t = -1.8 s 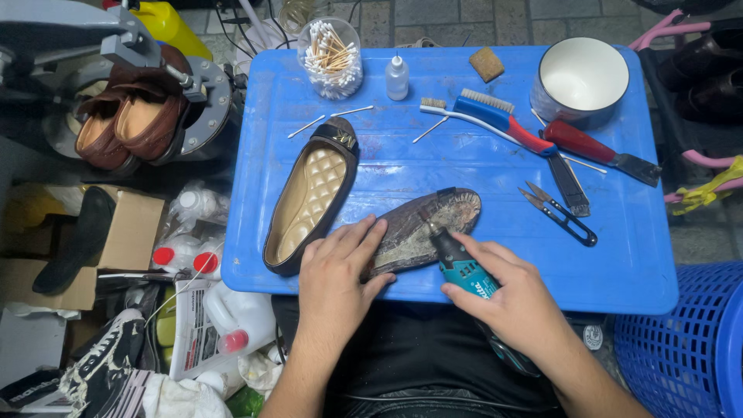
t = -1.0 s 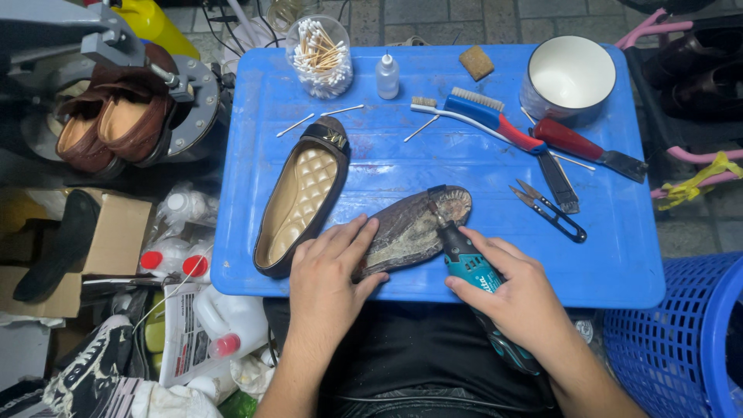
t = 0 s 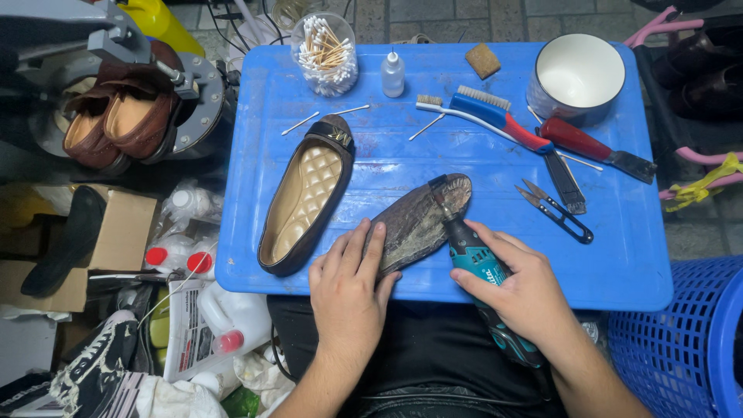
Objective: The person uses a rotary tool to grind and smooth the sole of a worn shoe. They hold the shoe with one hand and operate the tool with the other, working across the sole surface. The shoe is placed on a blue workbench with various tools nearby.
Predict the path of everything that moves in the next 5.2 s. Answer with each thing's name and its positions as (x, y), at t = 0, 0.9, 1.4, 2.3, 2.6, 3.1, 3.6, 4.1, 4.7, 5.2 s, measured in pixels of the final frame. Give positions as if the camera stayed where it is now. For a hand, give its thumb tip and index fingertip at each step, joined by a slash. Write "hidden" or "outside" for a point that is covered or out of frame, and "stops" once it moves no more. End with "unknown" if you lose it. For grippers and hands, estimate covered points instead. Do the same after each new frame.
brown flat shoe with worn, stripped sole: (413, 225) (410, 224) (410, 219) (409, 220) (409, 220) (408, 219) (408, 214) stops
teal and black rotary tool: (486, 279) (520, 274) (492, 273) (468, 275) (470, 275) (464, 282) (459, 282) (455, 276) (451, 280) (449, 281)
left hand: (398, 278)/(377, 224) (392, 273)/(372, 219) (396, 269)/(366, 220) (395, 269)/(365, 219) (396, 270)/(366, 221) (396, 269)/(364, 221) (397, 263)/(363, 219) stops
right hand: (456, 277)/(466, 222) (500, 298)/(474, 234) (464, 287)/(454, 223) (445, 289)/(436, 225) (446, 287)/(441, 227) (439, 295)/(435, 236) (435, 295)/(433, 237) (433, 287)/(428, 224) (426, 291)/(424, 235) (425, 291)/(422, 234)

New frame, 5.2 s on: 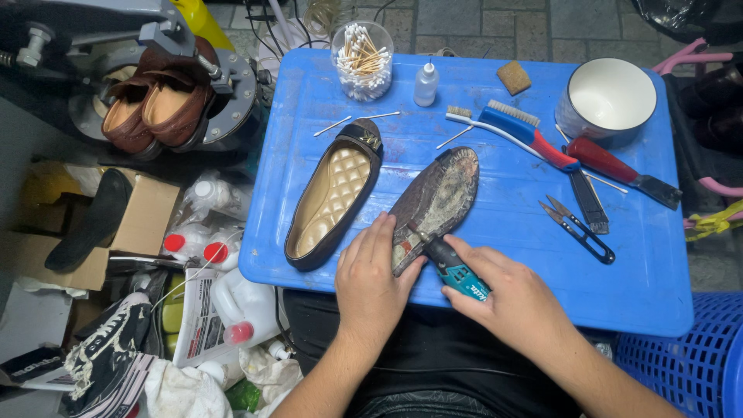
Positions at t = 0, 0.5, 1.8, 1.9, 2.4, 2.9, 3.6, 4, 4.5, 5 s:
teal and black rotary tool: (471, 286) (475, 282) (470, 289) (470, 289) (467, 291) (472, 284) (466, 290) (471, 285) (506, 276) (503, 285)
left hand: (422, 261)/(388, 216) (422, 259)/(389, 213) (420, 258)/(387, 213) (419, 258)/(387, 213) (416, 258)/(387, 212) (422, 258)/(387, 213) (418, 259)/(387, 212) (422, 257)/(386, 211) (413, 276)/(386, 218) (419, 274)/(388, 212)
right hand: (447, 294)/(447, 238) (451, 290)/(456, 234) (448, 297)/(448, 242) (447, 298)/(446, 239) (446, 301)/(444, 245) (447, 290)/(452, 234) (445, 299)/(442, 239) (448, 292)/(451, 237) (481, 282)/(488, 233) (477, 295)/(478, 250)

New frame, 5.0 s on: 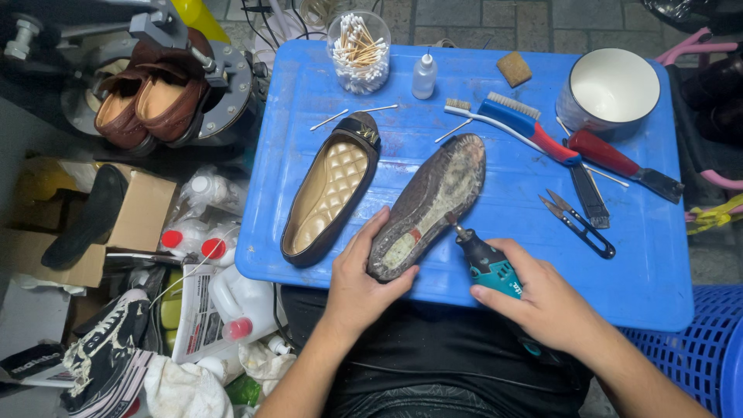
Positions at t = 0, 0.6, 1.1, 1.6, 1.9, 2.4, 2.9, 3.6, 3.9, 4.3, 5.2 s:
brown flat shoe with worn, stripped sole: (431, 207) (444, 197) stops
teal and black rotary tool: (502, 282) (492, 277) (495, 275) (487, 280) (484, 285) (494, 276) (488, 279) (484, 281) (486, 280) (481, 288) (480, 290)
left hand: (417, 271)/(386, 209) (443, 268)/(404, 195) (438, 264)/(401, 203) (439, 267)/(406, 206) stops
right hand: (476, 292)/(477, 246) (460, 280)/(476, 236) (464, 281)/(476, 238) (457, 288)/(464, 244) (453, 292)/(461, 247) (461, 279)/(473, 237) (459, 287)/(464, 240) (455, 288)/(464, 238) (454, 288)/(463, 241) (452, 298)/(455, 249) (450, 300)/(457, 251)

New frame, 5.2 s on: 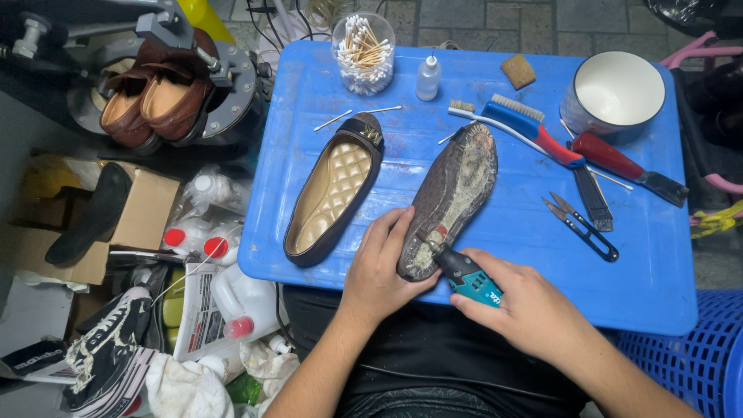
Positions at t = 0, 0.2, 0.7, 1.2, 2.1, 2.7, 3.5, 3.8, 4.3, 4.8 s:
right hand: (452, 301)/(460, 252) (454, 296)/(459, 246) (460, 289)/(473, 241) (453, 300)/(462, 251) (456, 305)/(461, 252) (461, 294)/(469, 245) (455, 305)/(460, 254) (451, 308)/(458, 256) (454, 293)/(469, 242) (451, 302)/(463, 251)

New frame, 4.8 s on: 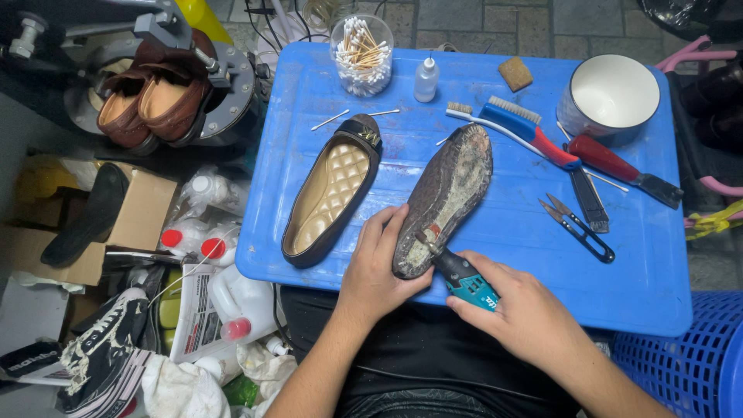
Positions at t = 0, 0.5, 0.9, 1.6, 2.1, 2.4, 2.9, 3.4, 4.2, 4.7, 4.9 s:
right hand: (449, 303)/(461, 253) (451, 300)/(461, 250) (450, 305)/(461, 255) (456, 290)/(473, 243) (451, 298)/(462, 251) (451, 295)/(465, 247) (451, 302)/(461, 254) (449, 296)/(455, 249) (447, 302)/(448, 250) stops

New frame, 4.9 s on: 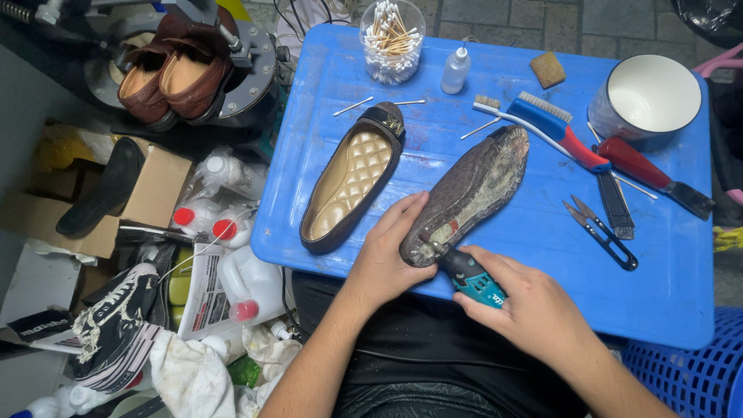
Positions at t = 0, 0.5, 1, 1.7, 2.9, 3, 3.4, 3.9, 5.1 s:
brown flat shoe with worn, stripped sole: (467, 195) (467, 195) (467, 195) (467, 196) (469, 196) (469, 196) (468, 196) (471, 199) (492, 257)
teal and black rotary tool: (485, 291) (481, 296) (487, 291) (483, 296) (487, 294) (487, 294) (494, 290) (495, 293) (493, 311)
left hand: (433, 266)/(428, 191) (436, 266)/(427, 190) (434, 267)/(427, 190) (438, 267)/(428, 190) (433, 266)/(428, 190) (433, 267)/(428, 191) (440, 265)/(429, 191) (439, 267)/(435, 191) (429, 297)/(449, 228)
right hand: (460, 300)/(466, 250) (456, 305)/(458, 253) (460, 301)/(466, 251) (460, 308)/(459, 253) (462, 304)/(469, 255) (460, 304)/(468, 255) (466, 297)/(475, 248) (464, 303)/(470, 250) (465, 326)/(474, 266)

